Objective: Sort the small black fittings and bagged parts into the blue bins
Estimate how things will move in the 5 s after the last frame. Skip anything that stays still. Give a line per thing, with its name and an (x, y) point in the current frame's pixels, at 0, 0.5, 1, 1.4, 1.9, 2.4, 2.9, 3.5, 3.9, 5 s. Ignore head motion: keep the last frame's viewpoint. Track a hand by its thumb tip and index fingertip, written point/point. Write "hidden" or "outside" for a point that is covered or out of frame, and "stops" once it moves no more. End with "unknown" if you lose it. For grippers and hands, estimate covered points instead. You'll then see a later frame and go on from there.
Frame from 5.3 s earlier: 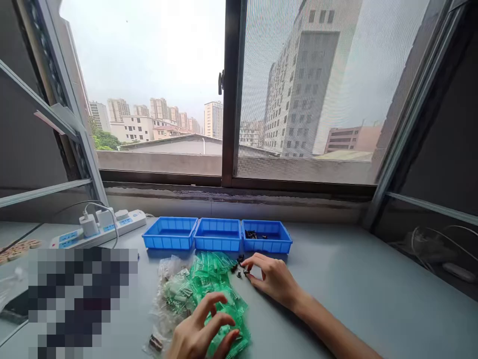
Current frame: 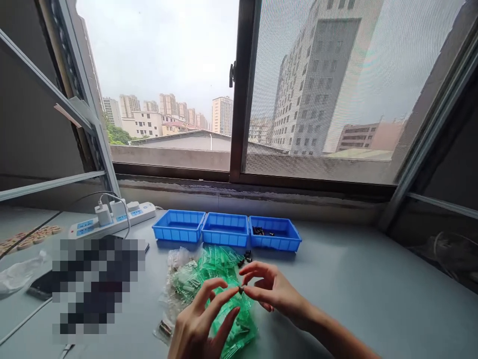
small black fitting: (241, 290) (240, 290) (237, 296) (248, 260) (277, 236) hidden hidden hidden hidden hidden
small black fitting: (245, 267) (245, 267) (245, 267) (245, 267) (245, 267) (245, 267) (245, 267) (250, 272) (254, 276) (236, 299)
left hand: (230, 307)/(237, 290) (235, 301)/(235, 285) (234, 300)/(240, 292) (234, 305)/(232, 313) (245, 328)/(242, 310) (237, 318)/(241, 315) (236, 319)/(239, 321) (238, 320)/(241, 325) (240, 314)/(240, 319) (229, 301)/(236, 293)
right hand: (240, 290)/(236, 276) (240, 293)/(236, 281) (238, 306)/(229, 287) (249, 262)/(241, 262) (276, 232)/(273, 233) (279, 232)/(277, 228) (267, 244)/(263, 238) (252, 275)/(242, 267) (253, 274)/(251, 278) (237, 303)/(230, 288)

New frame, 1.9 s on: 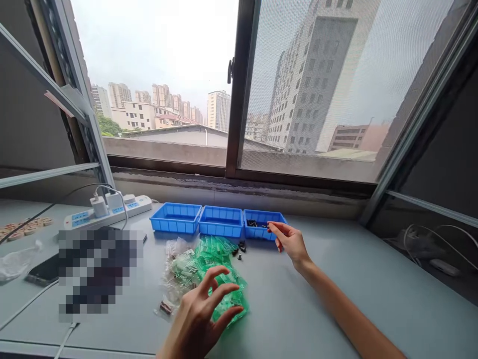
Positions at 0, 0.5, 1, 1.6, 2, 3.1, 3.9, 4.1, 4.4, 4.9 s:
small black fitting: (240, 258) (240, 258) (240, 258) (243, 262) (246, 265) (231, 283) (238, 265) (249, 249) (267, 228) hidden
left hand: (239, 306)/(236, 293) (232, 299)/(234, 298) (230, 300)/(232, 302) (232, 301)/(235, 306) (234, 295)/(233, 301) (224, 284)/(231, 278) (229, 294)/(227, 299) (231, 294)/(232, 301) (231, 296)/(229, 309) (237, 302)/(231, 309)
right hand: (268, 224)/(265, 226) (270, 225)/(269, 221) (260, 236)/(256, 231) (245, 264)/(235, 257) (246, 263)/(244, 266) (231, 286)/(225, 274) (237, 261)/(231, 265) (246, 244)/(243, 248) (264, 228)/(264, 230) (271, 223)/(272, 226)

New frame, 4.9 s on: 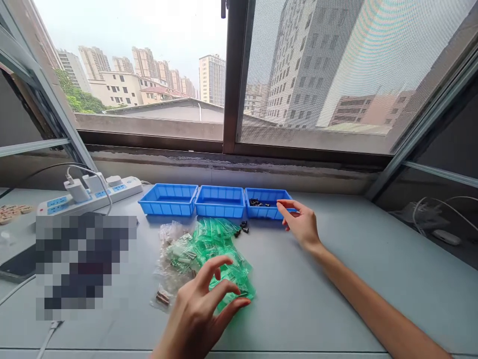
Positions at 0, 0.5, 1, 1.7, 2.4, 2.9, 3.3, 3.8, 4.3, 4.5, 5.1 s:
left hand: (241, 293)/(234, 296) (238, 291)/(233, 295) (237, 290)/(233, 295) (238, 290)/(236, 295) (237, 291)/(234, 296) (236, 289)/(232, 293) (235, 288)/(232, 292) (234, 287)/(231, 291) (236, 286)/(235, 288) (231, 282)/(235, 286) (234, 285)/(232, 289)
right hand: (276, 202)/(275, 204) (275, 202)/(275, 203) (276, 202)/(274, 202) (243, 249)/(233, 238) (242, 250)/(234, 236) (238, 257)/(231, 234) (240, 248)/(234, 231) (251, 236)/(243, 236) (259, 237)/(251, 230) (262, 237)/(253, 234) (261, 237)/(247, 229)

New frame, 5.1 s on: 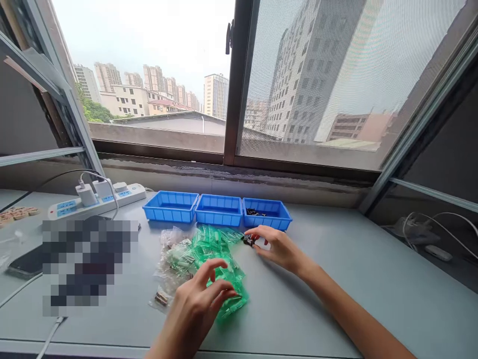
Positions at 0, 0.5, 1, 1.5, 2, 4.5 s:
small black fitting: (252, 242) (250, 246) (247, 252) (231, 272) (226, 274) hidden
left hand: (230, 286)/(228, 293) (230, 287)/(230, 291) (223, 284)/(228, 285) (222, 280)/(223, 272) (219, 278)/(219, 273) unknown
right hand: (257, 245)/(244, 237) (251, 251)/(240, 242) (244, 252)/(237, 251) (226, 268)/(222, 258) (222, 282)/(219, 258) (275, 204)/(274, 203)

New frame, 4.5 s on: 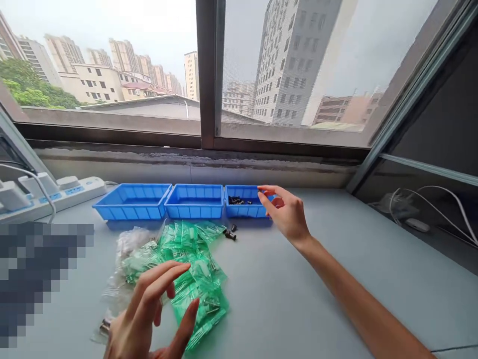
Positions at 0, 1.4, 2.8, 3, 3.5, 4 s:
small black fitting: (233, 229) (234, 244) (197, 303) (194, 304) (195, 285) (203, 259)
right hand: (258, 192)/(257, 190) (231, 247)/(238, 248) (192, 308)/(192, 283) (192, 303)/(191, 283) (194, 296)/(191, 272) (203, 259)/(199, 256)

